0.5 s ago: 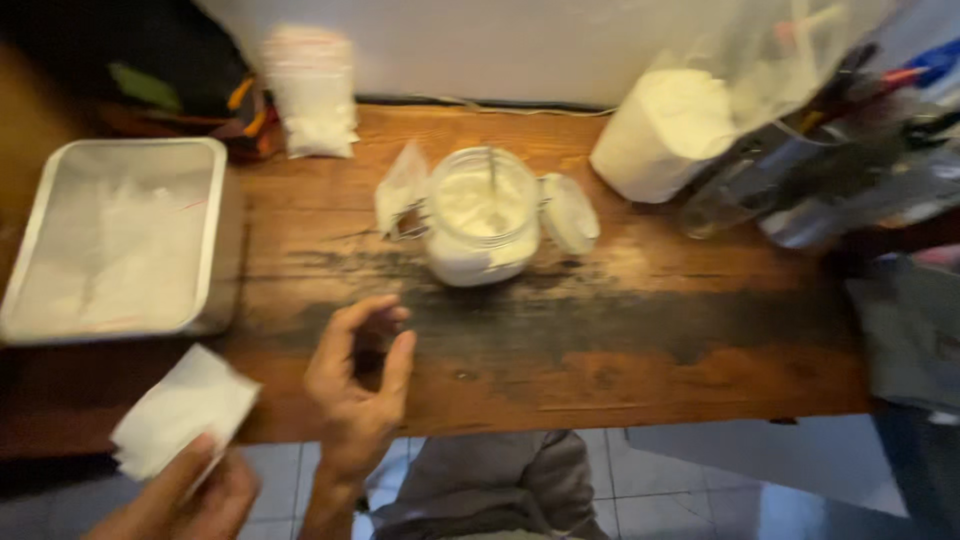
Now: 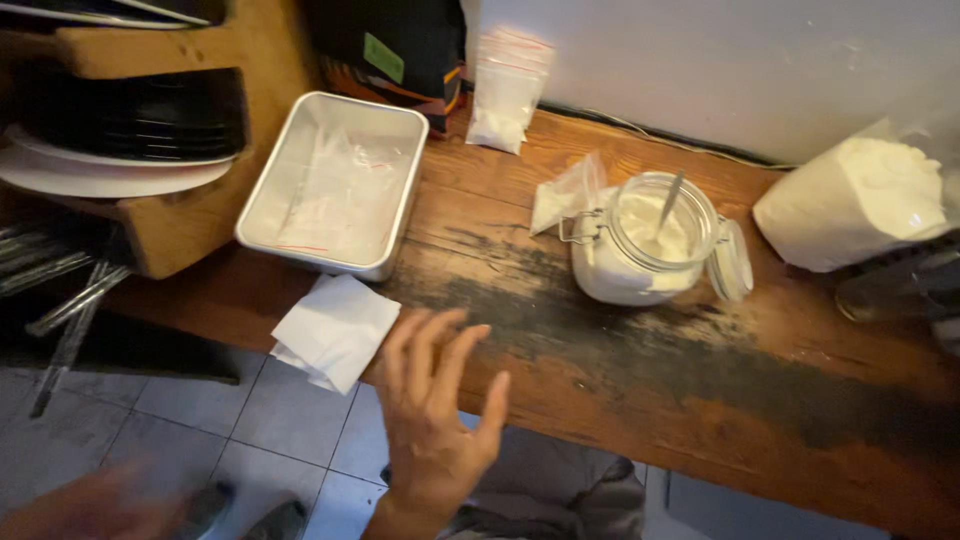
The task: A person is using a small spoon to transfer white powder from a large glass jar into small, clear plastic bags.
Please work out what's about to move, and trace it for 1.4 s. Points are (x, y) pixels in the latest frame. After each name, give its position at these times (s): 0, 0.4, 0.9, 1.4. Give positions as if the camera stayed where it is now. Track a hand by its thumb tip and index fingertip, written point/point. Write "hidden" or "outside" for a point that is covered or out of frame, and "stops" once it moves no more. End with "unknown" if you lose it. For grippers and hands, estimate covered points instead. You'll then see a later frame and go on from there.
white folded paper napkin: (336, 332) (373, 320) (499, 349) (619, 363)
left hand: (499, 369)/(485, 329) (426, 361)/(431, 321) (515, 411)/(508, 418) (587, 341)/(592, 344)

